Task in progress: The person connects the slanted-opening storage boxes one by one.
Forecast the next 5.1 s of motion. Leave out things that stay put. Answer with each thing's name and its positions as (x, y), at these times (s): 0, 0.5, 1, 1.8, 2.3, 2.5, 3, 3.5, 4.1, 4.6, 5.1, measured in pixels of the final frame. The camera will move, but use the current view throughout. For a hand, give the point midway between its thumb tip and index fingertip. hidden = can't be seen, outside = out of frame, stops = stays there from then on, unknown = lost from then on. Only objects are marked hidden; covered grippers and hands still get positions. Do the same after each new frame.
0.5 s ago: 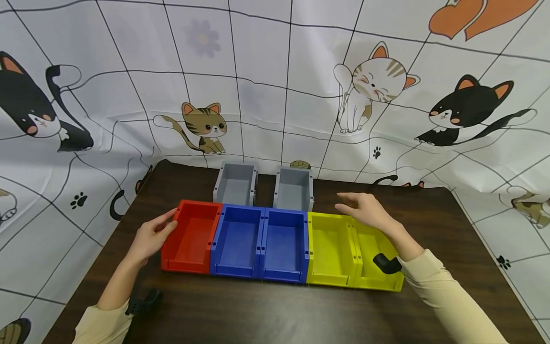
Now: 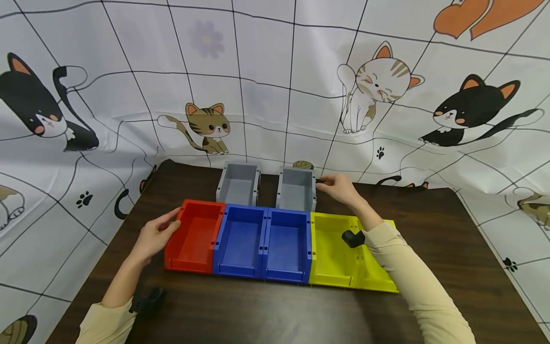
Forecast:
gray storage box: (297, 190) (297, 190) (298, 190) (325, 182) (360, 182) (380, 186) (423, 206) (443, 237) (441, 252) stops
right hand: (315, 182) (309, 180) (310, 180) (340, 169) (376, 168) (397, 172) (440, 193) (457, 218) (454, 235) stops

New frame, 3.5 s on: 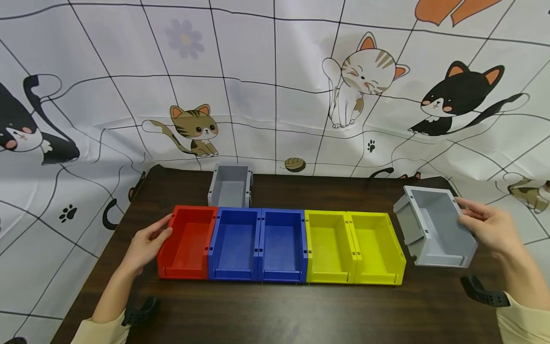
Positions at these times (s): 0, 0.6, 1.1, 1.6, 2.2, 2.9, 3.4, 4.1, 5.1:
gray storage box: (437, 226) (435, 242) (434, 242) (435, 242) (434, 240) (432, 243) (428, 241) stops
right hand: (449, 207) (448, 224) (445, 223) (446, 222) (445, 220) (440, 223) (441, 222) (399, 215) (395, 216)

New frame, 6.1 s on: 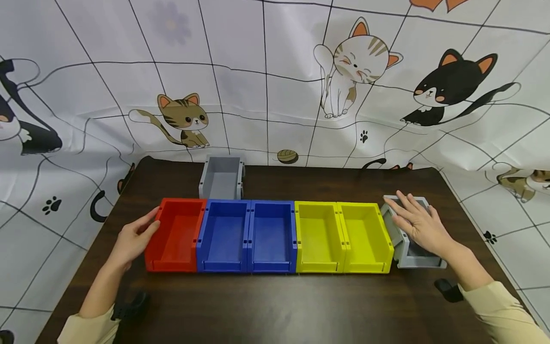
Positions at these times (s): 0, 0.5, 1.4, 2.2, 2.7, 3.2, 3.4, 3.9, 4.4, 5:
right hand: (385, 208) (382, 201) (375, 209) (358, 181) (319, 165) (275, 161) (260, 163) (236, 165) stops

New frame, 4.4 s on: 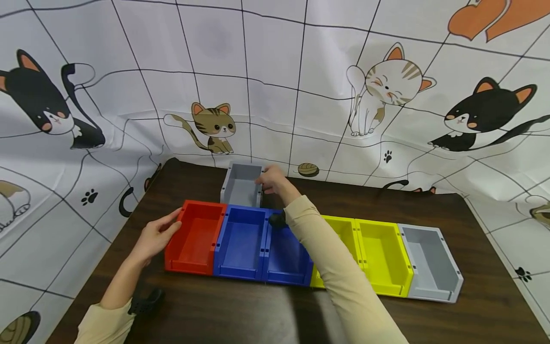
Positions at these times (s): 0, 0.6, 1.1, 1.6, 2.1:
gray storage box: (243, 185) (243, 185) (246, 180) (264, 171) (292, 171)
right hand: (255, 175) (258, 177) (261, 166) (281, 157) (309, 158)

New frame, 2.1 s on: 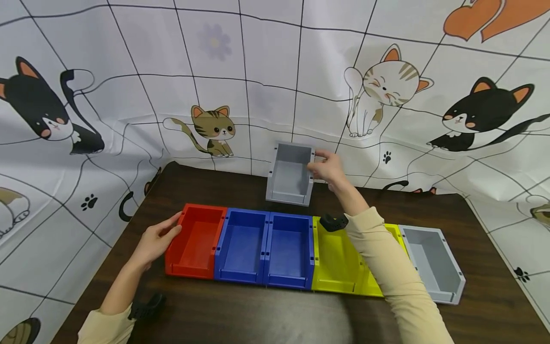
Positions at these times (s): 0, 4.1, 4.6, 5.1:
gray storage box: (291, 173) hidden (482, 262) (482, 262)

